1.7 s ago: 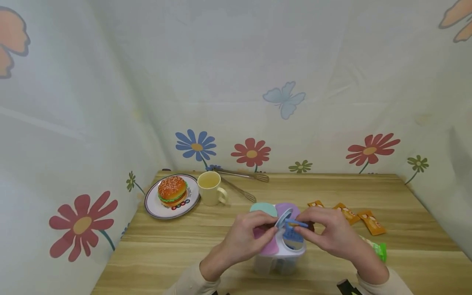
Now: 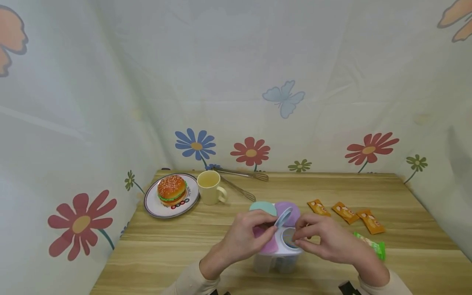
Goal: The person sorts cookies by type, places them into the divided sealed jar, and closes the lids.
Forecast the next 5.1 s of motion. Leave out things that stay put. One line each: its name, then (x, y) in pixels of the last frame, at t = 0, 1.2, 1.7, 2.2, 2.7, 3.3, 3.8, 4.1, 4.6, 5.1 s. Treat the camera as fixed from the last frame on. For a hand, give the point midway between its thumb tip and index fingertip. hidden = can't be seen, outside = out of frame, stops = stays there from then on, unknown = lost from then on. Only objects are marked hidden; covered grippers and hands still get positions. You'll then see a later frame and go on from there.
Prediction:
left hand: (273, 224) (278, 229) (281, 233) (281, 238) (283, 243) (289, 250) (290, 251) (288, 250) (277, 232) (253, 205)

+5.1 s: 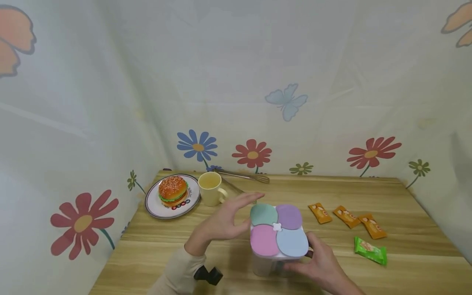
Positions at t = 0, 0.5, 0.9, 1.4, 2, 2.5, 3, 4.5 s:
left hand: (254, 207) (250, 207) (253, 216) (255, 221) (254, 224) (254, 226) (255, 230) (258, 242)
right hand: (284, 248) (283, 247) (283, 247) (283, 247) (283, 248) (285, 247) (289, 244) (294, 233)

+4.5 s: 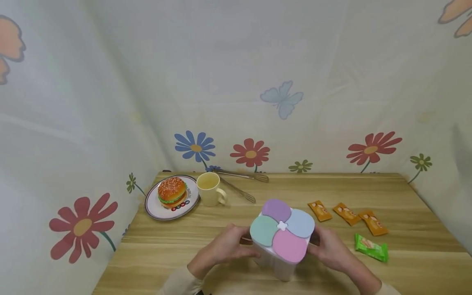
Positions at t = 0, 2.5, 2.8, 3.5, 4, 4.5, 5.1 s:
left hand: (257, 242) (256, 258) (251, 247) (262, 242) (281, 246) (298, 256) (301, 255)
right hand: (293, 233) (293, 226) (298, 219) (307, 206) (309, 204) (312, 204) (314, 205)

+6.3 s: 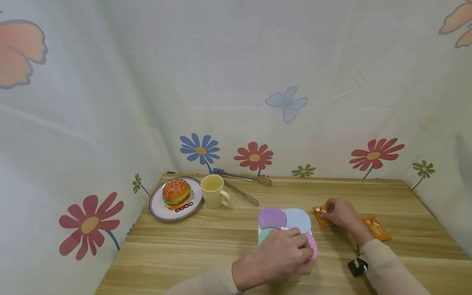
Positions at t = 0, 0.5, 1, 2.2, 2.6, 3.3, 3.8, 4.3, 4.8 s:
orange cookie packet: (322, 215) (322, 212) (326, 210) (332, 215) (325, 220) (313, 228) (309, 233) (305, 235) (304, 236)
left hand: (304, 253) (305, 247) (302, 237) (282, 229) (280, 229) stops
right hand: (317, 211) (319, 208) (321, 204) (330, 212) (325, 217) (314, 225) (310, 229) (306, 231) (304, 233)

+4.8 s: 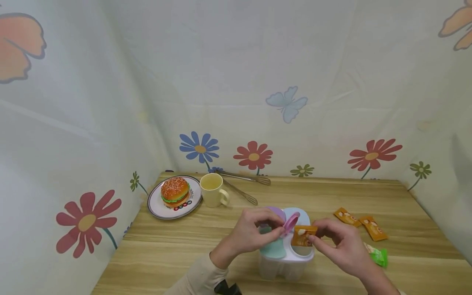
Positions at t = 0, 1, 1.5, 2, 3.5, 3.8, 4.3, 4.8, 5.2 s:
orange cookie packet: (304, 235) (300, 246) (299, 247) hidden (300, 253) stops
right hand: (304, 232) (302, 237) (298, 246) (299, 244) (316, 218) (319, 212) (325, 208) (328, 207) (331, 205)

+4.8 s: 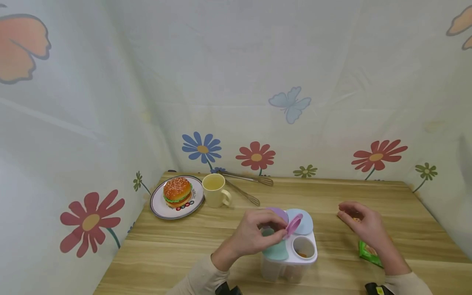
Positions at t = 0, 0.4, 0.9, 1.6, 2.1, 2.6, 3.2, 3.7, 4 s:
right hand: (332, 208) (335, 206) (338, 208) (341, 212) (341, 215) (342, 217) stops

